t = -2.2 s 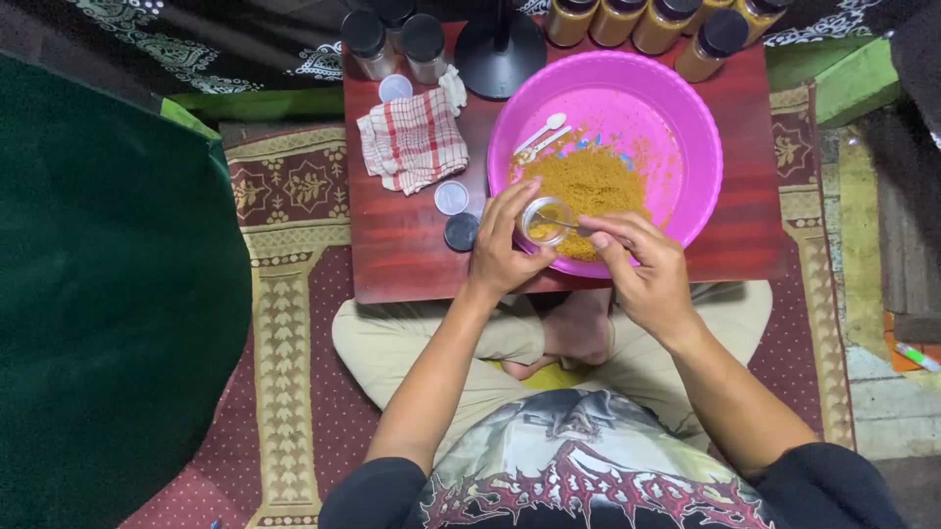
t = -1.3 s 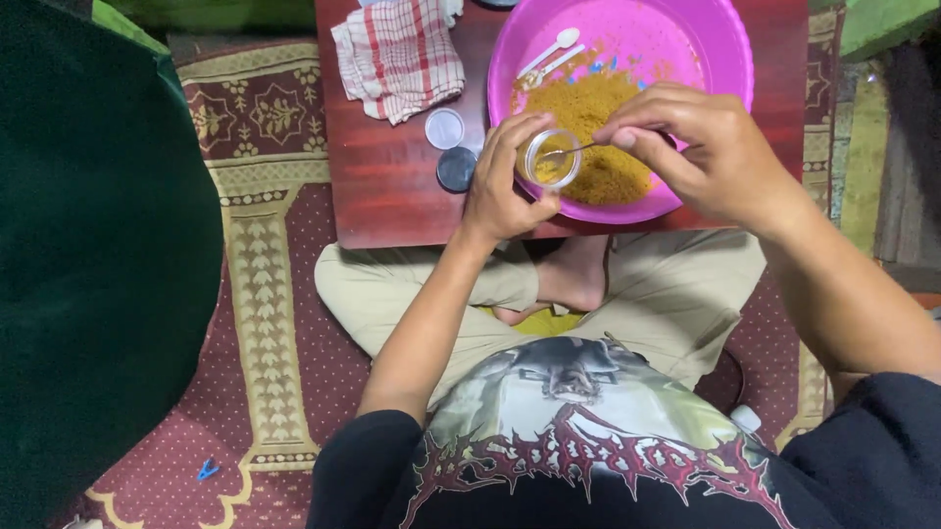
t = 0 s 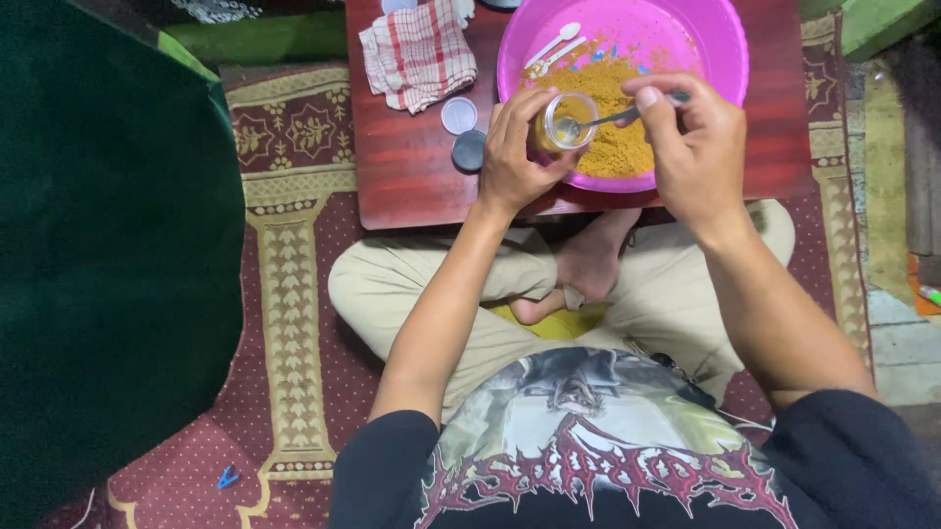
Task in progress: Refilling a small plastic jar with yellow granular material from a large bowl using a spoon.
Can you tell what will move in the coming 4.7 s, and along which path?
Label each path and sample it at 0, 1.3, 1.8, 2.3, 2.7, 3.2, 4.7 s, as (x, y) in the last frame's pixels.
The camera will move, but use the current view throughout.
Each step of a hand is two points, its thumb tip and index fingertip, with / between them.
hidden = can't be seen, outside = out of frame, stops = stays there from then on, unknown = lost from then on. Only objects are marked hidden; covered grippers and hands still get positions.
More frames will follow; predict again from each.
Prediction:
small clear plastic jar: (565, 123) (566, 120) (555, 131) (562, 136) (563, 130) (558, 125) (546, 135)
metal spoon: (612, 118) (583, 117) (569, 125) (571, 132) (582, 122) (573, 120) (561, 128)
left hand: (587, 144)/(554, 93) (592, 143)/(560, 86) (571, 161)/(552, 82) (577, 161)/(558, 89) (584, 148)/(555, 91) (580, 144)/(549, 85) (551, 165)/(543, 94)
right hand: (641, 94)/(627, 86) (609, 135)/(598, 136) (616, 161)/(586, 140) (624, 167)/(588, 147) (607, 161)/(593, 129) (605, 179)/(580, 133) (610, 152)/(582, 141)

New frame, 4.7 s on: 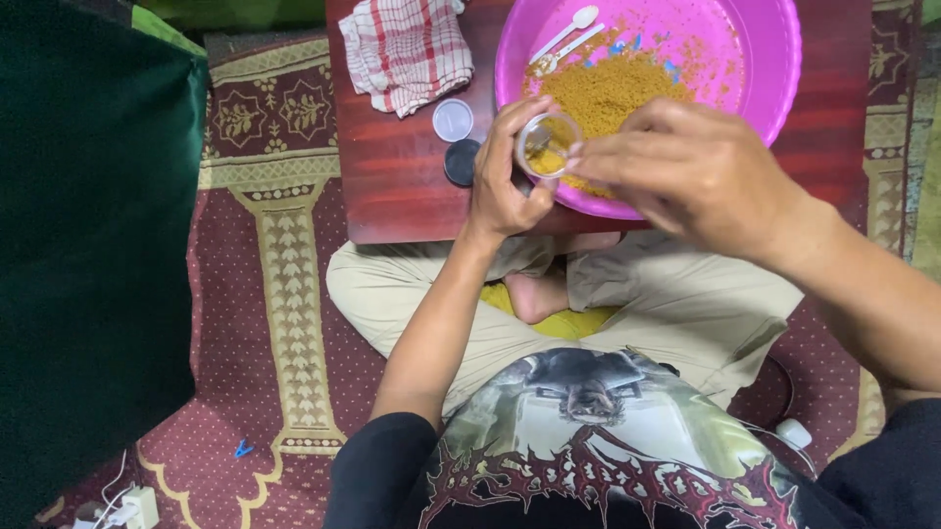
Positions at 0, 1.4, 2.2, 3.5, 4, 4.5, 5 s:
metal spoon: (560, 151) (570, 166) (616, 135) (595, 159) (619, 143) (599, 139) (591, 158)
left hand: (553, 180)/(544, 102) (569, 177)/(532, 109) (597, 173)/(553, 109) (573, 183)/(554, 96) (591, 180)/(542, 116) (589, 176)/(550, 109) (585, 175)/(551, 109)
right hand: (616, 179)/(584, 168) (626, 191)/(593, 175) (648, 119)/(632, 116) (630, 173)/(612, 157) (657, 149)/(635, 133) (638, 143)/(609, 131) (623, 169)/(608, 154)

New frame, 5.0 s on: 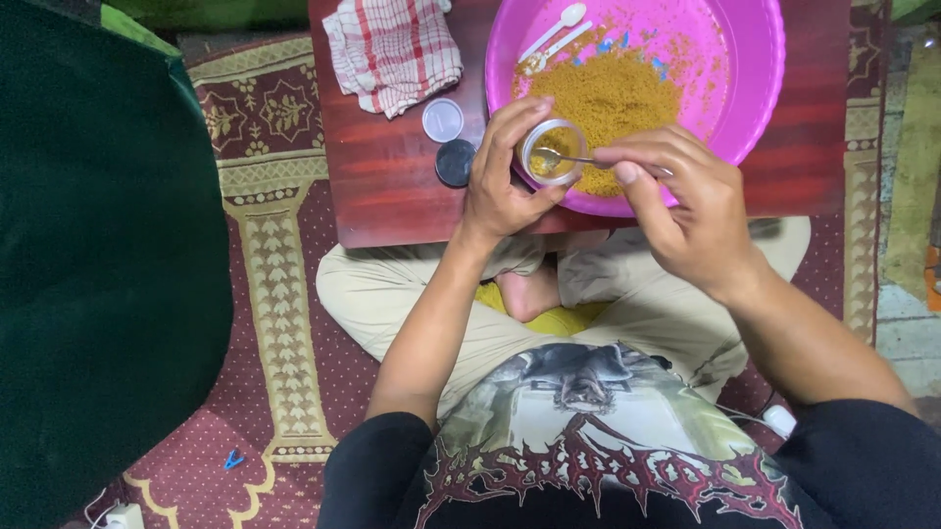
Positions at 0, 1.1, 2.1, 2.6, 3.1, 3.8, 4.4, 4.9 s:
small clear plastic jar: (551, 153) (563, 127) (564, 141) (558, 146) (558, 150) (548, 143) (552, 138) (539, 149)
metal spoon: (588, 160) (616, 125) (618, 132) (616, 128) (614, 133) (613, 139) (604, 135) (578, 152)
left hand: (579, 176)/(545, 111) (579, 162)/(544, 97) (570, 176)/(551, 105) (566, 174)/(546, 107) (567, 172)/(546, 114) (562, 160)/(530, 110) (570, 159)/(536, 110) (548, 180)/(532, 106)
right hand: (620, 171)/(605, 156) (647, 117)/(627, 99) (656, 119)/(634, 117) (650, 114)/(622, 110) (649, 128)/(622, 122) (653, 131)/(624, 127) (637, 125)/(613, 121) (616, 151)/(596, 144)

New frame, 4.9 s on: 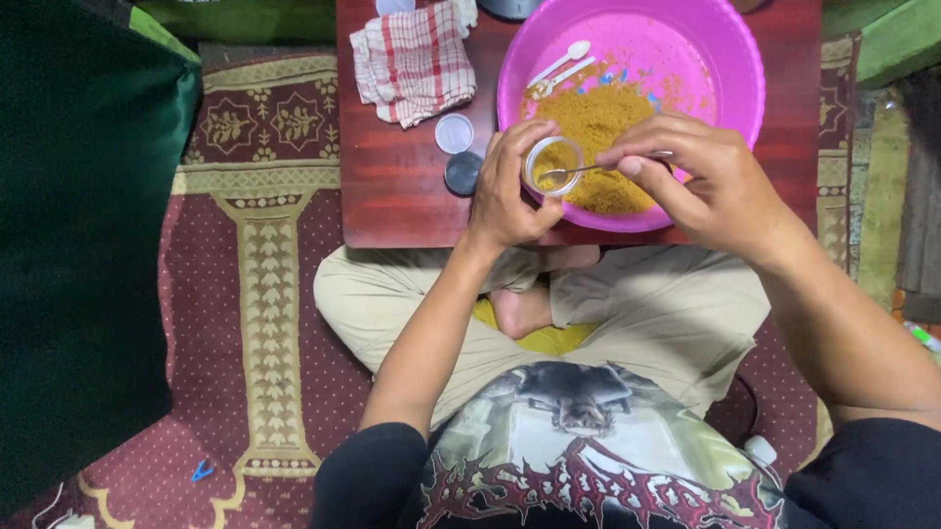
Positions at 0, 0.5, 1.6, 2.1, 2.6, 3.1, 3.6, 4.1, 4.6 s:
metal spoon: (591, 166) (593, 173) (585, 176) (574, 175) (570, 178) (574, 169) (575, 170) (578, 155) (577, 170)
left hand: (558, 196)/(548, 126) (578, 186)/(533, 139) (571, 185)/(531, 134) (562, 189)/(552, 122) (587, 179)/(540, 135) (571, 202)/(568, 129) (579, 194)/(541, 139) (569, 202)/(562, 129) (577, 193)/(542, 140)
right hand: (626, 167)/(608, 160) (630, 184)/(615, 171) (619, 187)/(604, 174) (621, 183)/(594, 170) (614, 180)/(608, 173) (607, 158)/(586, 162) (625, 166)/(606, 152) (611, 146)/(604, 140) (617, 162)/(606, 156)

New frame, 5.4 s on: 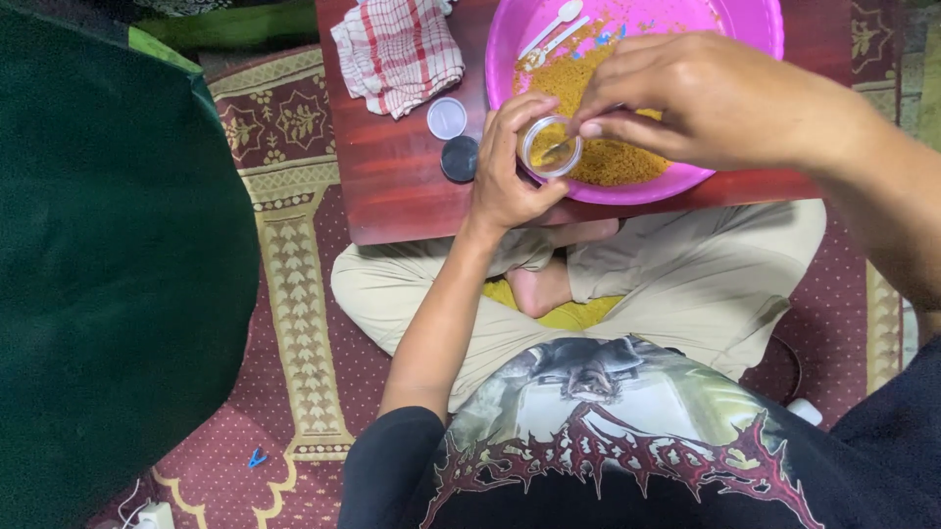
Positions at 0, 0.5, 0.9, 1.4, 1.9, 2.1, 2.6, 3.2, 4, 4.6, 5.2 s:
small clear plastic jar: (548, 148) (535, 143) (524, 136) stops
metal spoon: (562, 143) (699, 67) (645, 107) (638, 125) (607, 84) (607, 116) (635, 112) (608, 153) (633, 94) (631, 110) (635, 121)
left hand: (571, 181)/(549, 106) (569, 159)/(524, 107) (556, 149)/(510, 99) (555, 148)/(507, 100) (558, 147)/(511, 98) (554, 154)/(512, 100) (562, 150)/(516, 102) (556, 153)/(518, 97) (559, 161)/(515, 100) stops
right hand: (607, 132)/(592, 126) (768, 55)/(730, 46) (667, 115)/(655, 109) (667, 142)/(653, 132) (633, 102)/(621, 85) (633, 136)/(621, 120) (659, 121)/(641, 114) (637, 165)/(626, 157) (660, 108)/(646, 97) (662, 125)/(640, 115) (662, 137)/(646, 134)

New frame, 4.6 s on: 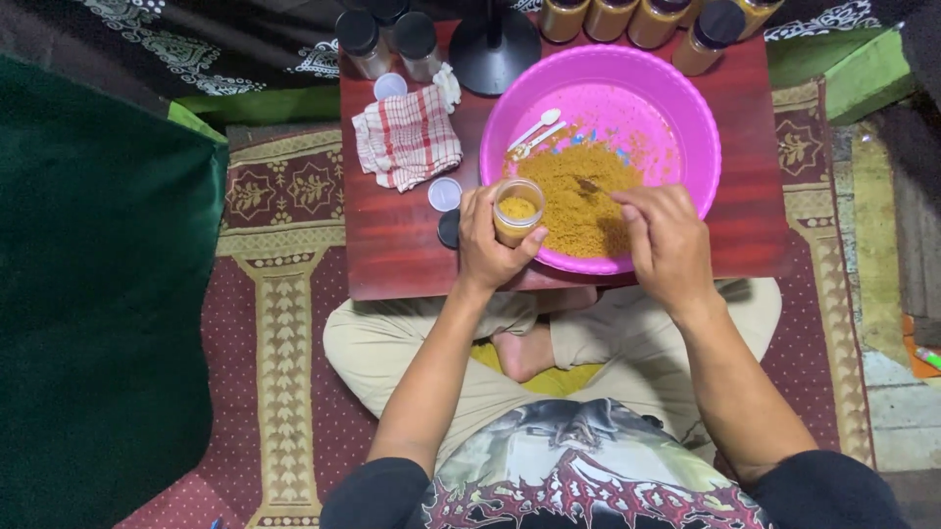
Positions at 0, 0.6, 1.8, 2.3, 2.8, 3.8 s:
metal spoon: (606, 193) (609, 201) (598, 165) (595, 210) stops
right hand: (631, 205)/(613, 197) (631, 215)/(618, 212) (616, 172)/(603, 167) (620, 228)/(605, 216) (618, 219)/(605, 211) (630, 247)/(602, 220)

